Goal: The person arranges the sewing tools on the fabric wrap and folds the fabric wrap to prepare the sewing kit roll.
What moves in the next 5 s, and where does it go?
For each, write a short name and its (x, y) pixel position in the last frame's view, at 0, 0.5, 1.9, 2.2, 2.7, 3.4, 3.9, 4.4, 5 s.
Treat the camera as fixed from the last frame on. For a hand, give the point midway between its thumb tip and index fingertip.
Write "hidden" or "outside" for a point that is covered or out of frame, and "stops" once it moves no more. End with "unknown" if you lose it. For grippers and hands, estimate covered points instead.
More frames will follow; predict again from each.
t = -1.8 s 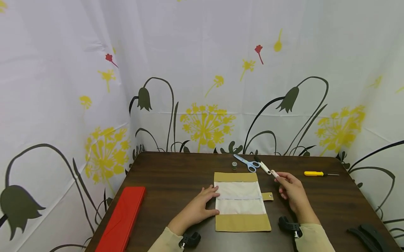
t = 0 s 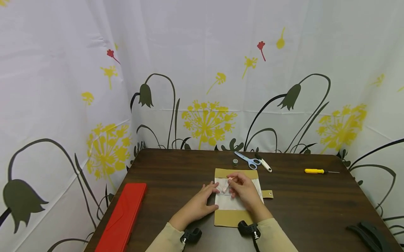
small pink and white seam ripper: (226, 186) (224, 188) (221, 192) (220, 193) (220, 195) stops
right hand: (219, 178) (216, 181) (215, 184) (215, 185) (214, 186) (214, 187) (214, 186) (230, 174) (240, 164)

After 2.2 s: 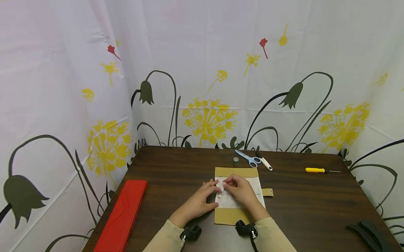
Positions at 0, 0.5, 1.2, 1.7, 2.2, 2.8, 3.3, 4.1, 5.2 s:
right hand: (215, 183) (214, 184) (214, 185) (215, 184) (231, 172) (240, 162) (229, 156) (224, 161) (226, 162)

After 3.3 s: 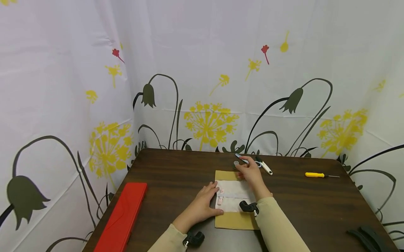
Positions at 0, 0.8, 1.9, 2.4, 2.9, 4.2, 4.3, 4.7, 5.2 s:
small green thread bobbin: (236, 163) (236, 164) (233, 165) (232, 179) (233, 181) (231, 184) (230, 185) (231, 187) (230, 189)
right hand: (230, 160) (225, 164) (226, 165) (225, 178) (225, 180) (225, 183) (224, 184) (224, 186) (223, 188)

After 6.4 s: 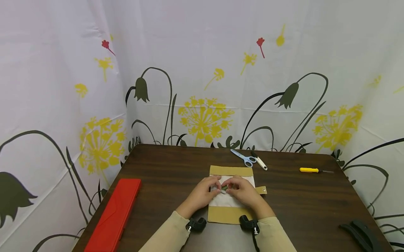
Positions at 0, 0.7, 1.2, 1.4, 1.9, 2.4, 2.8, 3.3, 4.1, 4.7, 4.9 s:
small green thread bobbin: (225, 188) (225, 188) (224, 191) (224, 192) (224, 191) (225, 190) (224, 190) (214, 185) stops
tan and white fabric wrap: (233, 193) (233, 193) (233, 193) (233, 193) (233, 193) (233, 193) (233, 193) (233, 194) (224, 189) stops
left hand: (212, 189) (212, 189) (212, 189) (212, 188) (213, 189) (212, 189) (212, 190) (212, 189) (203, 185) stops
right hand: (216, 187) (214, 187) (214, 190) (214, 190) (214, 189) (215, 188) (214, 188) (232, 171) (261, 164) (255, 168) (257, 170)

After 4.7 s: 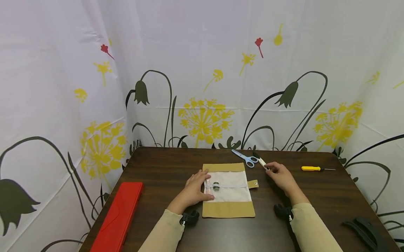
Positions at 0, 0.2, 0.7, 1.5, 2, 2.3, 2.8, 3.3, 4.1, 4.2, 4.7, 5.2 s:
white thread snips with black tip: (261, 162) (263, 165) (266, 164) (265, 172) (230, 173) (229, 173) (230, 173) (231, 173) (231, 175) (231, 175) (225, 183) (225, 185)
right hand: (256, 168) (258, 170) (260, 167) (258, 163) (225, 162) (225, 163) (226, 163) (225, 163) (225, 165) (225, 166) (219, 171) (218, 173)

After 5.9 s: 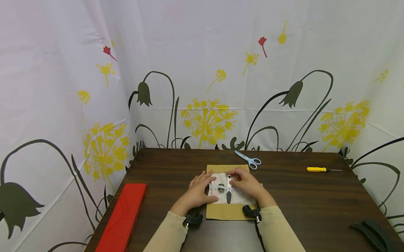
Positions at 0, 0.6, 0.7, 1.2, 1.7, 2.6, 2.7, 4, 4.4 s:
light blue scissors: (249, 160) (249, 160) (249, 160) (249, 160) (249, 160) (250, 161) (251, 162) (266, 161) (257, 164)
right hand: (220, 177) (221, 176) (222, 173) (244, 162) (251, 163) (248, 166) (248, 167) (265, 164) (258, 162)

